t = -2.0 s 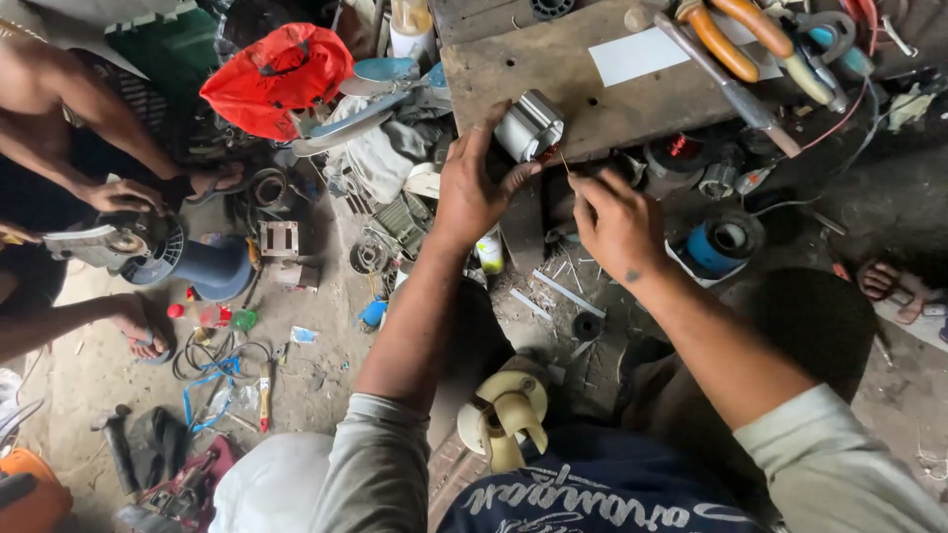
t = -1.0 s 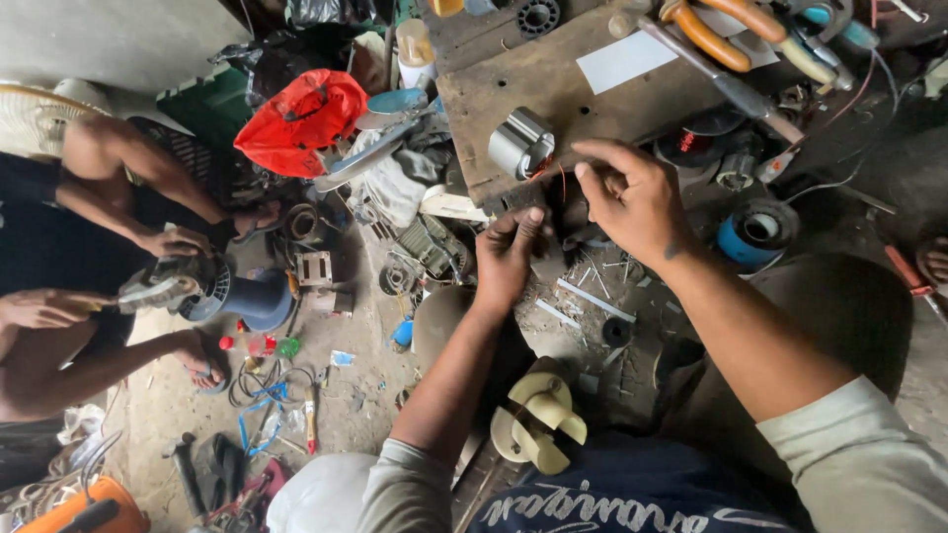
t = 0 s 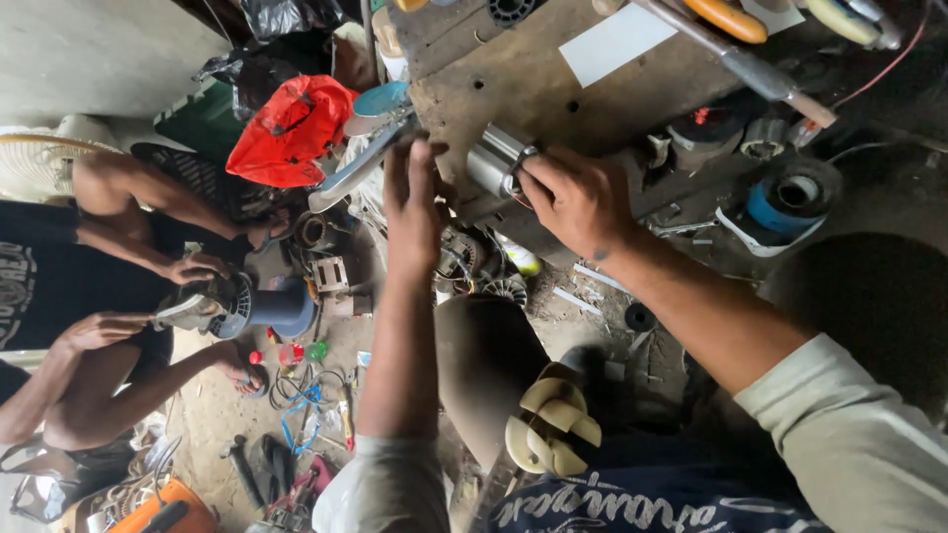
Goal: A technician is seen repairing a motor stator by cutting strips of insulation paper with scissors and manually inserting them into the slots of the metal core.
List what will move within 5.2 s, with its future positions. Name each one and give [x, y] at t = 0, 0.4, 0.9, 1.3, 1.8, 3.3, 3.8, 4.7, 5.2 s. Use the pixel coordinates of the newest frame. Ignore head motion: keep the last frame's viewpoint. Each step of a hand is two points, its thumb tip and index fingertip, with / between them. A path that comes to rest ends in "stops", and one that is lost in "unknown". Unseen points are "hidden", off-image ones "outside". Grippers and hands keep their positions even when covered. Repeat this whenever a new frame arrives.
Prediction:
silver metal motor stator: [501, 161] [504, 168] [504, 180] [504, 165] [501, 156] [471, 186] stops
cream coil winding jig on wooden board: [547, 428] [547, 428] [547, 428] [547, 428] [547, 428] [563, 428] [572, 368] [570, 316] [554, 286]
thin copper winding wire: [518, 181] [521, 209] [541, 184] [557, 185] [540, 174] [584, 302] [549, 288] [581, 312] [574, 314]
left hand: [414, 135]/[437, 139] [465, 114]/[503, 124] [466, 177]/[479, 110] [464, 163]/[468, 147] [468, 143]/[491, 127] [560, 502]/[533, 450] [532, 369]/[556, 345] [568, 304]/[559, 300] [529, 294]/[546, 279]
right hand: [520, 167]/[529, 176] [526, 181]/[529, 182] [557, 189]/[553, 179] [579, 216]/[570, 200] [553, 192]/[548, 172] [620, 321]/[606, 313] [600, 310]/[589, 304] [607, 313]/[590, 316] [602, 350]/[590, 348]

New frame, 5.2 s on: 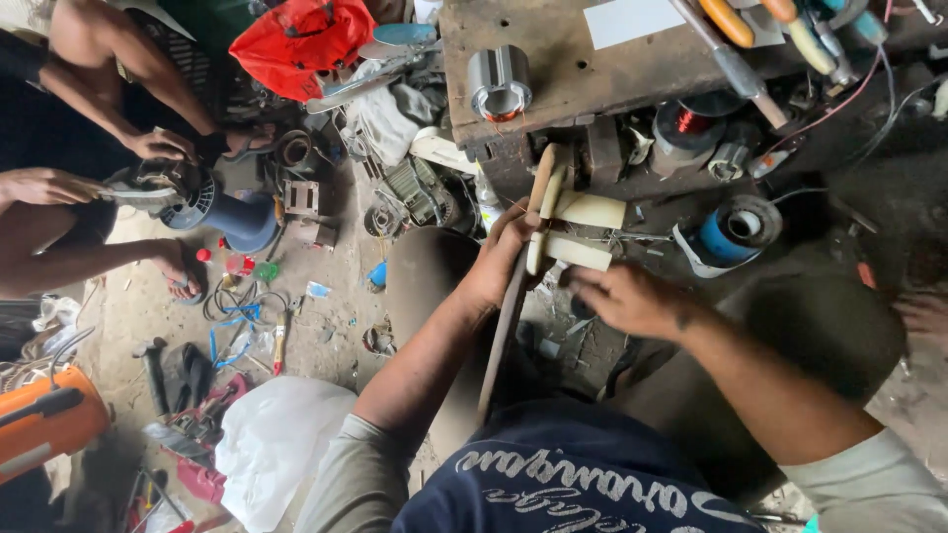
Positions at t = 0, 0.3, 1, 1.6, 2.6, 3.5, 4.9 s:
cream coil winding jig on wooden board: [545, 230] [540, 234] [540, 221] [534, 198] [542, 217] [541, 196] [558, 221]
thin copper winding wire: [563, 252] [575, 223] [558, 241] [553, 220] [561, 237] [568, 198] [579, 227]
left hand: [526, 220]/[543, 213] [538, 224]/[547, 203] [540, 218]/[539, 194] [526, 190]/[529, 170] [539, 206]/[544, 185] [521, 196]/[532, 166] [552, 217]/[550, 197]
right hand: [579, 292]/[568, 290] [606, 202]/[592, 211] [579, 289]/[562, 300] [545, 335]/[553, 354] [583, 274]/[560, 278] [567, 272]/[557, 285] [633, 198]/[623, 205]

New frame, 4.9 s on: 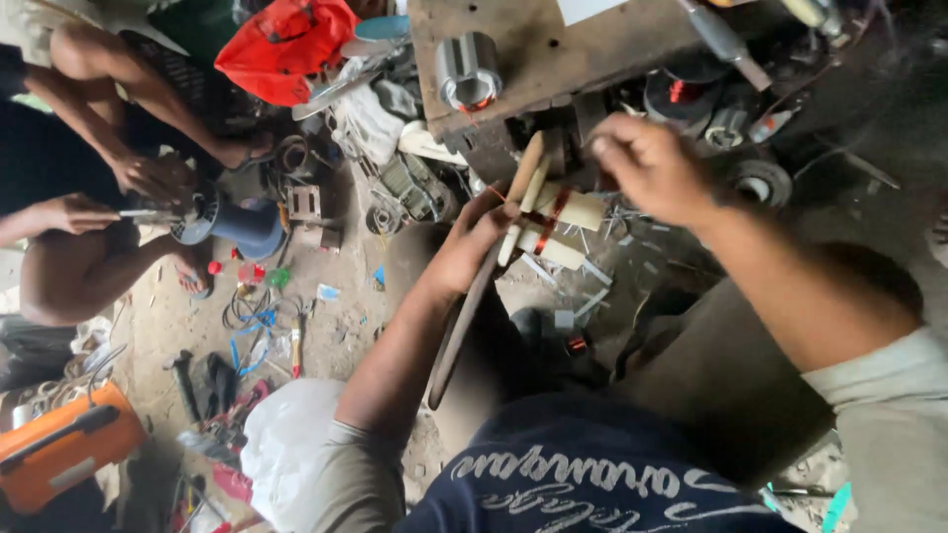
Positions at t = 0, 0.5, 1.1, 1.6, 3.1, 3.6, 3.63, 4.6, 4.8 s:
cream coil winding jig on wooden board: [523, 215] [521, 217] [515, 197] [522, 210] [512, 205] [520, 199] [515, 191] [504, 183] [515, 199]
thin copper winding wire: [551, 221] [550, 218] [539, 197] [551, 211] [534, 209] [548, 207] [544, 196] [533, 186] [542, 202]
left hand: [517, 212]/[522, 194] [511, 216]/[518, 196] [506, 198]/[513, 186] [507, 206]/[522, 181] [511, 194]/[516, 189] [504, 192]/[514, 184] [500, 187]/[510, 184] [493, 181]/[509, 176] [509, 193]/[517, 195]
right hand: [604, 188]/[596, 196] [602, 142]/[585, 152] [548, 313]/[554, 323] [610, 181]/[598, 183] [552, 292]/[546, 304] [583, 224]/[574, 203] [556, 271]/[549, 263] [562, 247]/[546, 247] [602, 178]/[584, 184]

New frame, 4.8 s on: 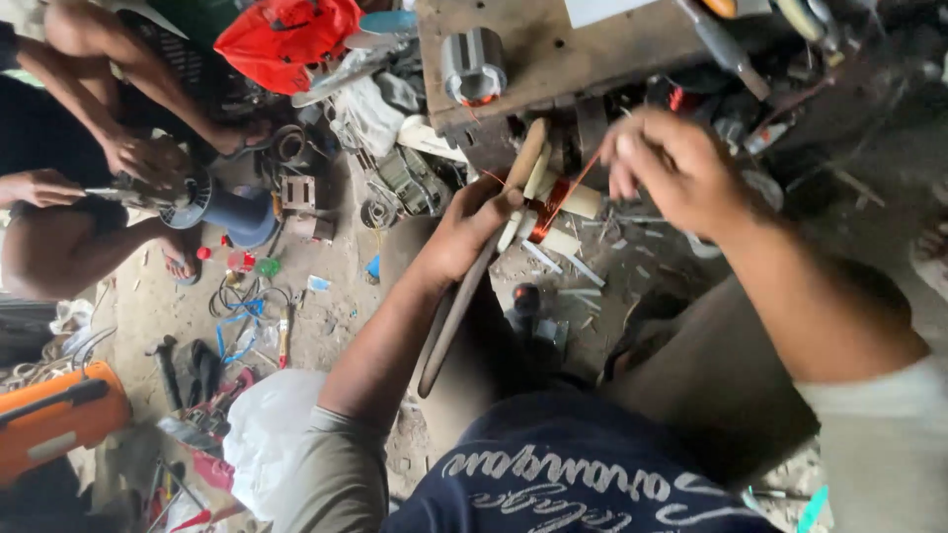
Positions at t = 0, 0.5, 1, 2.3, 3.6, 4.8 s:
cream coil winding jig on wooden board: [523, 204] [511, 176] [524, 205] [521, 205] [525, 216] [522, 219]
thin copper winding wire: [550, 209] [540, 179] [552, 214] [550, 214] [557, 222] [549, 224]
left hand: [518, 198]/[524, 201] [504, 184]/[515, 184] [520, 203]/[527, 193] [512, 203]/[522, 187] [513, 209]/[522, 176] [522, 207]/[520, 182]
right hand: [612, 188]/[593, 193] [548, 291]/[536, 298] [602, 183]/[593, 185] [605, 185]/[596, 194] unknown

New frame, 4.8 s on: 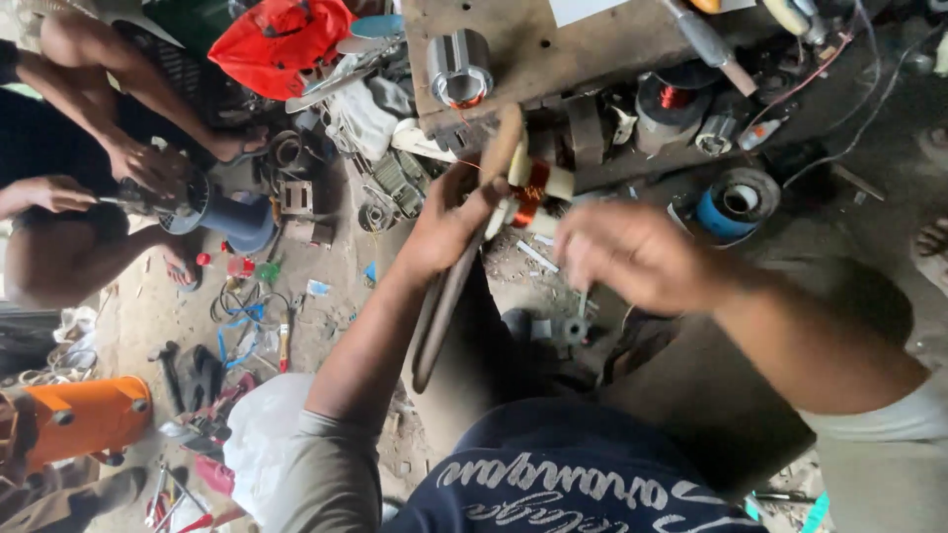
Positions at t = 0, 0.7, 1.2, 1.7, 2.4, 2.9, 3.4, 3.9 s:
cream coil winding jig on wooden board: [504, 190] [506, 177] [495, 150] [513, 177] [518, 196] [499, 192] [513, 192] [492, 200]
thin copper winding wire: [530, 194] [537, 186] [528, 154] [542, 187] [551, 207] [526, 199] [545, 204] [518, 208]
left hand: [502, 178]/[500, 151] [503, 185]/[505, 161] [491, 160]/[496, 156] [506, 179]/[510, 160] [506, 188]/[521, 174] [496, 185]/[499, 170] [492, 188]/[506, 180] [481, 190]/[487, 172]
right hand: [574, 245]/[546, 246] [587, 180]/[576, 165] [541, 265]/[522, 274] [589, 170]/[579, 180] [588, 178]/[571, 184] [544, 281]/[538, 298] [574, 195]/[564, 209] [553, 237]/[532, 248]

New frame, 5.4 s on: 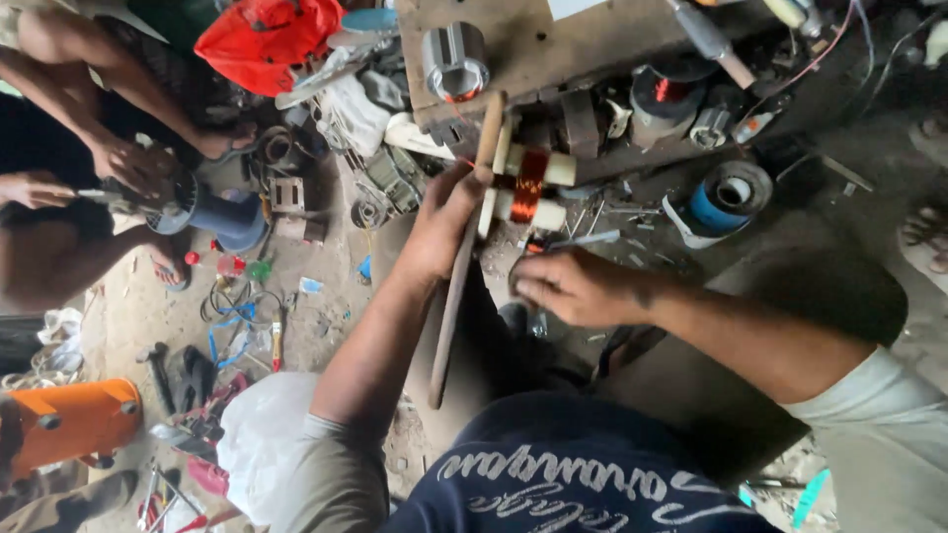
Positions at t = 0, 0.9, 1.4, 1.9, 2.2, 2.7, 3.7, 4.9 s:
cream coil winding jig on wooden board: [493, 179] [488, 199] [496, 228] [503, 207] [512, 227] [500, 223] [505, 219] [556, 201]
thin copper winding wire: [527, 187] [525, 204] [525, 232] [537, 217] [543, 233] [565, 224] [541, 221] [551, 193]
left hand: [485, 193]/[490, 173] [475, 194]/[489, 179] [487, 212]/[494, 188] [489, 210]/[499, 189] [498, 229]/[513, 190] [481, 209]/[506, 187] [466, 220]/[512, 176] [514, 207]/[526, 192]
right hand: [542, 269]/[528, 279] [547, 263]/[545, 264] [574, 191]/[558, 202] [544, 280]/[534, 287] [589, 191]/[575, 193] [567, 269]/[549, 261] [556, 265]/[537, 249] unknown

